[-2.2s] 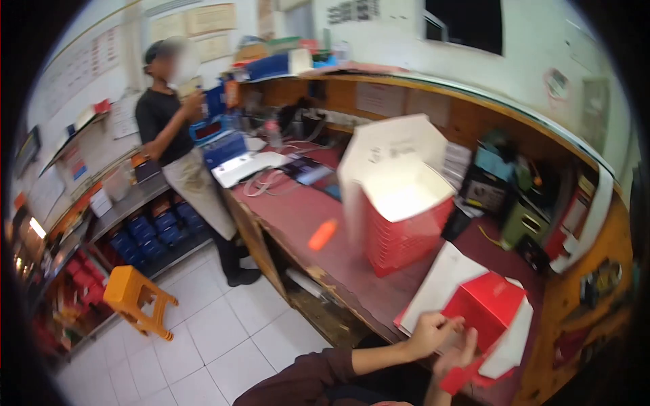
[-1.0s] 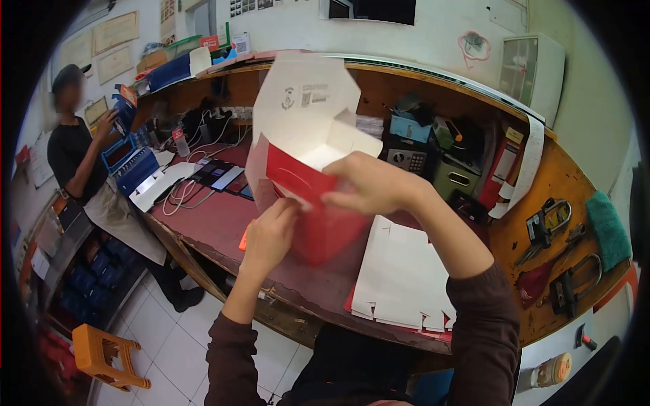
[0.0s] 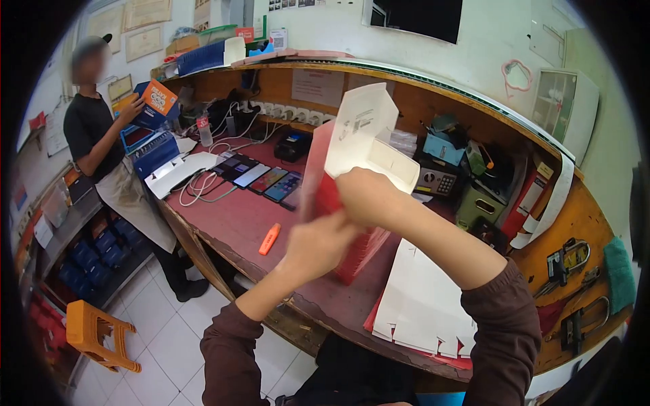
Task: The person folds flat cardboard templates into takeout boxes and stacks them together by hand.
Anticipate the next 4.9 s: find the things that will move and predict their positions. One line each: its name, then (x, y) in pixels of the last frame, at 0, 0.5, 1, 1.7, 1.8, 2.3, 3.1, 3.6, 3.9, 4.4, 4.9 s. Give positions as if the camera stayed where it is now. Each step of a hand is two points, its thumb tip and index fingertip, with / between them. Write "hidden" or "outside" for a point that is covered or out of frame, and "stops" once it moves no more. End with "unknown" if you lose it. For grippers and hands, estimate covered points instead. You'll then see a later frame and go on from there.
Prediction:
red and white cardboard takeout box: (364, 171) (353, 182) (358, 195) (351, 190) (352, 190) (352, 180) stops
red and white cardboard takeout box: (427, 299) (427, 299) (427, 299) (427, 299) (427, 299) (433, 298) (470, 248) (491, 296) (499, 291) (479, 289) (455, 305)
left hand: (343, 235)/(359, 229) (318, 219)/(322, 207) (371, 238)/(353, 216) (355, 228)/(334, 217) (355, 230)/(336, 216) (420, 355)/(432, 333) (471, 300)/(474, 283) (488, 328)/(491, 305) (472, 298)/(479, 288) (468, 313)/(461, 315) (470, 322)/(462, 322)
right hand: (350, 206)/(354, 200) (342, 180)/(350, 200) (375, 154)/(390, 164) (370, 155)/(377, 162) (380, 146)/(385, 157) (477, 281)/(457, 278) (478, 337)/(468, 334) (506, 340)/(516, 336) (507, 336)/(513, 330) (481, 332)/(497, 317) (476, 336)/(480, 318)

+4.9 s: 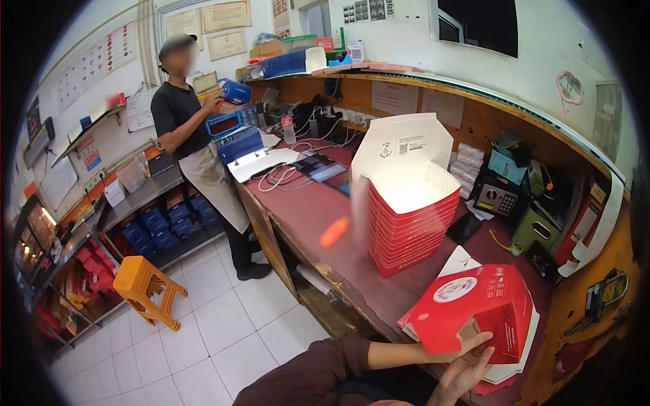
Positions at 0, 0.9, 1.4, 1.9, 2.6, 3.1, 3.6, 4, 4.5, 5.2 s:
red and white cardboard takeout box: (477, 310) (500, 306) (502, 317) (511, 297) (500, 314) (493, 306) (485, 247) (398, 162) (397, 163) (399, 168)
left hand: (489, 332)/(482, 331) (446, 321)/(483, 315) (475, 353)/(496, 335) (482, 322)/(489, 311) (467, 318)/(460, 329) (472, 310)/(464, 329) (450, 262)/(449, 247) (381, 211)/(387, 205) (384, 209)/(389, 206) (391, 210)/(392, 208)
right hand: (492, 349)/(502, 333) (523, 366)/(525, 348) (496, 348)/(493, 340) (506, 344)/(520, 338) (497, 338)/(515, 333) (482, 333)/(495, 323) (449, 297)/(464, 280) (406, 196)/(416, 189) (401, 199)/(417, 195) (401, 205)/(419, 205)

